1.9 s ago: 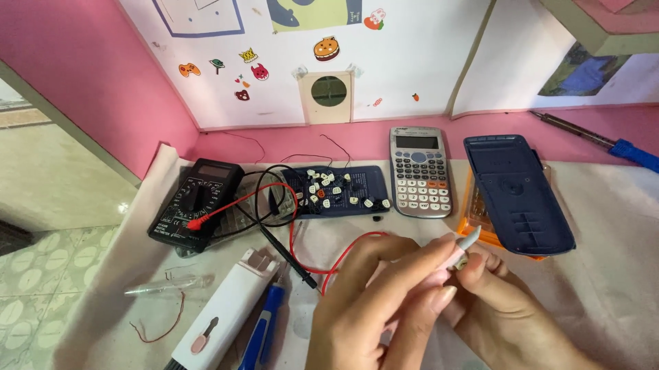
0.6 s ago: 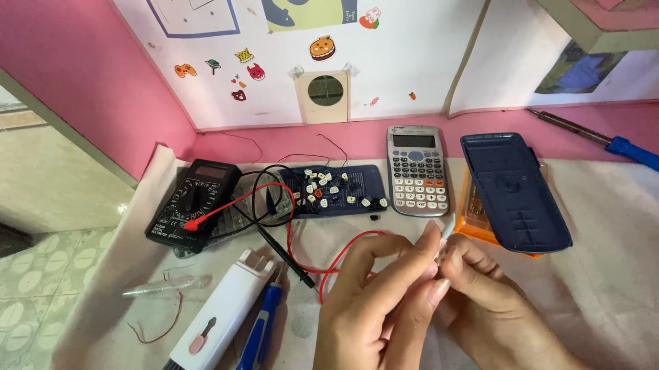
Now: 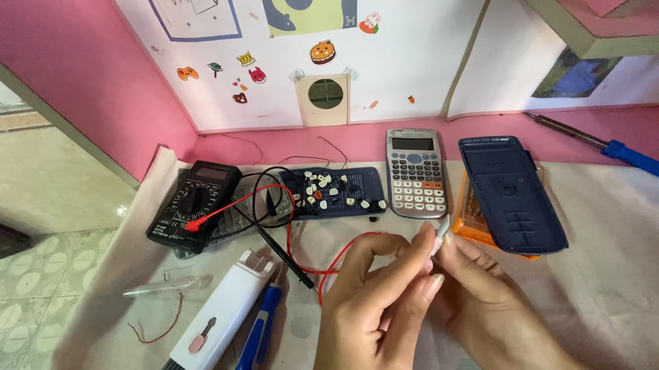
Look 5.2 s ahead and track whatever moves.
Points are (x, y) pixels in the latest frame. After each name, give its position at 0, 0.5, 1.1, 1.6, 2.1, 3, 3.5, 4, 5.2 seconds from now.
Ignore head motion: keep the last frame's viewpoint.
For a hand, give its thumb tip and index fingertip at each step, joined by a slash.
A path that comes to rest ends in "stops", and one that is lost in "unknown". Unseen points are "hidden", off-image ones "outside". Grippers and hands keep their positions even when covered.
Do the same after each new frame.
white and pink cleaning pen with grey tip: (432, 252) (431, 250) (433, 250) (438, 245) (434, 241) (445, 246) (439, 238) (447, 239) (448, 242)
small white calculator key: (437, 253) (440, 246) (440, 249) (440, 252) (454, 224) hidden hidden hidden hidden
left hand: (432, 281)/(433, 233) (431, 277)/(433, 230) (432, 276)/(433, 229) (437, 279)/(439, 225) (430, 277)/(431, 219) (435, 280)/(445, 231) (425, 270)/(437, 224) (436, 278)/(445, 231) (437, 281)/(447, 228)
right hand: (441, 244)/(420, 236) (452, 248)/(428, 245) (448, 249)/(426, 262) (446, 253)/(428, 259) (459, 231)/(438, 236) (447, 249)/(440, 266) (444, 247)/(427, 256) (443, 246)/(428, 261) (449, 243)/(440, 262)

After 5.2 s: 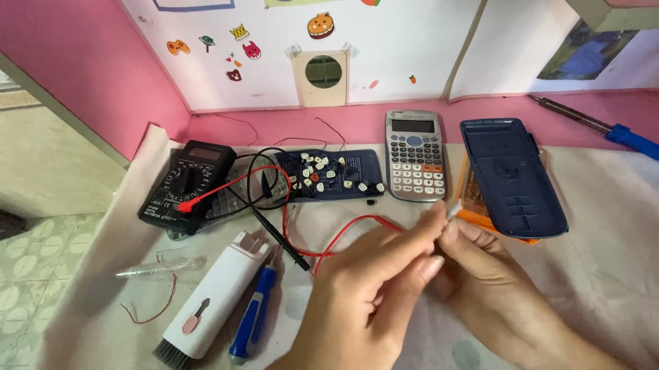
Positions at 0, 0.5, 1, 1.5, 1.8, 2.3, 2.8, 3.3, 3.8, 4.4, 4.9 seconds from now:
white and pink cleaning pen with grey tip: (443, 224) (423, 222) (426, 223) (370, 195) (286, 139) (278, 137) (302, 154) (400, 216) (416, 219) (416, 219) (427, 222)
small white calculator key: hidden (440, 224) (454, 204) (467, 183) (518, 185) (503, 176) stops
small white calculator key: (380, 187) (380, 187) (380, 187) (380, 187) (380, 187) (369, 192) (400, 197) (439, 205) (428, 228) stops
left hand: (430, 264)/(442, 210) (413, 253)/(426, 205) (414, 257)/(428, 204) (372, 221)/(379, 172) (291, 159)/(288, 119) (282, 163)/(279, 121) (302, 177)/(310, 133) (405, 242)/(411, 186) (407, 249)/(417, 200) (403, 251)/(413, 204) (411, 260)/(425, 209)
right hand: (444, 227)/(434, 246) (454, 227)/(438, 226) (440, 219)/(433, 218) (473, 184)/(463, 182) (520, 193)/(511, 179) (387, 192)/(379, 203) (374, 192)/(366, 200) (445, 219)/(434, 195) (436, 238)/(429, 208) stops

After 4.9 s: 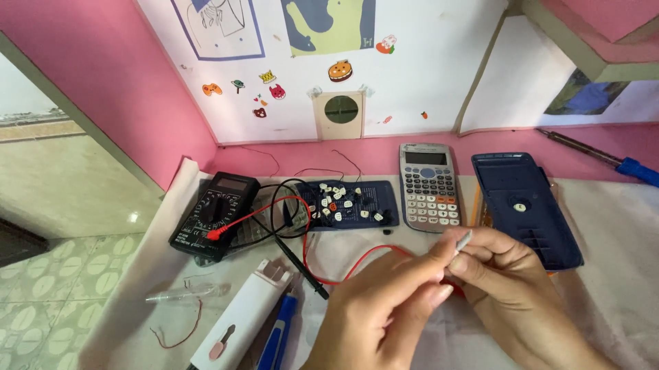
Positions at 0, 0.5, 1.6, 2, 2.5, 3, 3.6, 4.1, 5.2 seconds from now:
white and pink cleaning pen with grey tip: (453, 253) (439, 248) (430, 249) (433, 249) (438, 250) (423, 236) (428, 242) (435, 248) (438, 250)
small white calculator key: (449, 254) (448, 253) (447, 246) (447, 246) (448, 254) (442, 250) (437, 247) (445, 243) (454, 244)
left hand: (439, 287)/(451, 241) (431, 277)/(443, 234) (428, 277)/(434, 229) (429, 277)/(437, 232) (435, 279)/(442, 231) (419, 267)/(425, 219) (425, 273)/(427, 225) (435, 281)/(437, 230) (439, 285)/(438, 230)
right hand: (456, 262)/(450, 239) (458, 259)/(454, 234) (454, 254)/(448, 195) (453, 257)/(471, 176) (452, 265)/(475, 172) (445, 261)/(439, 205) (449, 260)/(440, 204) (456, 253)/(455, 202) (455, 258)/(456, 205)

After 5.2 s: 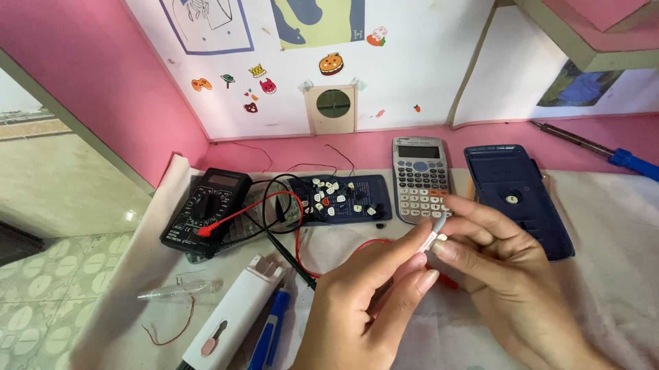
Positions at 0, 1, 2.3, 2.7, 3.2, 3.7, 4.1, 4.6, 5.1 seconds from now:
small white calculator key: (442, 237) hidden (435, 239) (432, 248) (428, 253) stops
left hand: (426, 278)/(426, 224) (433, 279)/(439, 226) (422, 272)/(426, 222) (419, 269)/(434, 227) (409, 269)/(436, 234) stops
right hand: (445, 251)/(446, 198) (445, 254)/(438, 194) (437, 259)/(429, 225) (432, 256)/(429, 198) (429, 257)/(433, 189) (428, 260)/(427, 193) stops

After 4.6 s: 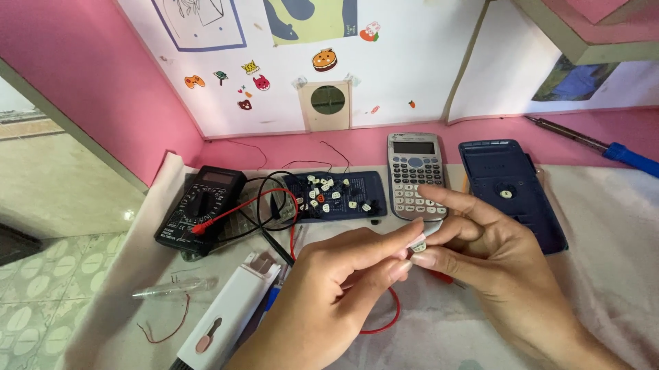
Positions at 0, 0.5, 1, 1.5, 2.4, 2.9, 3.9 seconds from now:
left hand: (404, 263)/(426, 227) (402, 266)/(424, 227) (400, 267)/(424, 227) (402, 268)/(425, 227) (399, 268)/(425, 227) (384, 266)/(422, 234) (404, 268)/(427, 227)

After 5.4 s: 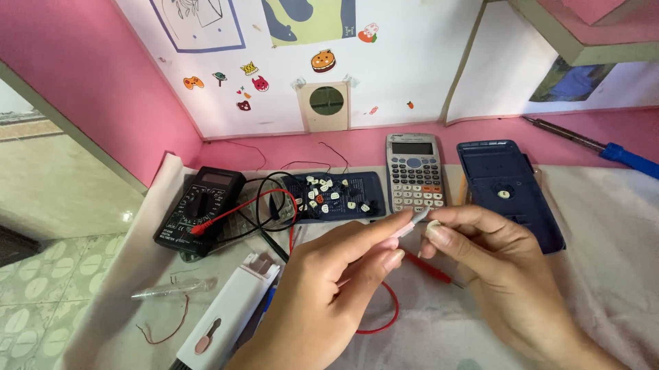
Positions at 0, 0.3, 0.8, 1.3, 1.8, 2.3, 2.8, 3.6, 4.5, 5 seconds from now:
white and pink cleaning pen with grey tip: (402, 231) (415, 241) (417, 239) (411, 234) (406, 232) (360, 213) (311, 176) (316, 177) (401, 231) (409, 239)
small white calculator key: (432, 225) (425, 245) (427, 237) (428, 229) (418, 231) (512, 176) hidden hidden (488, 195) (488, 195)
small black calculator key: (373, 221) (373, 221) (373, 221) (373, 221) (373, 221) (373, 221) (373, 221) (392, 213) (431, 220) (427, 245)
left hand: (397, 256)/(410, 216) (402, 263)/(424, 225) (398, 265)/(423, 226) (399, 263)/(417, 220) (393, 258)/(412, 219) (365, 232)/(372, 194) (315, 192)/(315, 160) (320, 198)/(320, 161) (399, 257)/(406, 214) (408, 268)/(411, 215)
right hand: (438, 236)/(428, 218) (435, 249)/(432, 223) (432, 249)/(431, 226) (432, 244)/(427, 210) (425, 249)/(425, 225) (511, 183)/(507, 170) (439, 209)/(424, 198) (403, 215)/(392, 214) (441, 240)/(424, 211) (433, 251)/(422, 236)

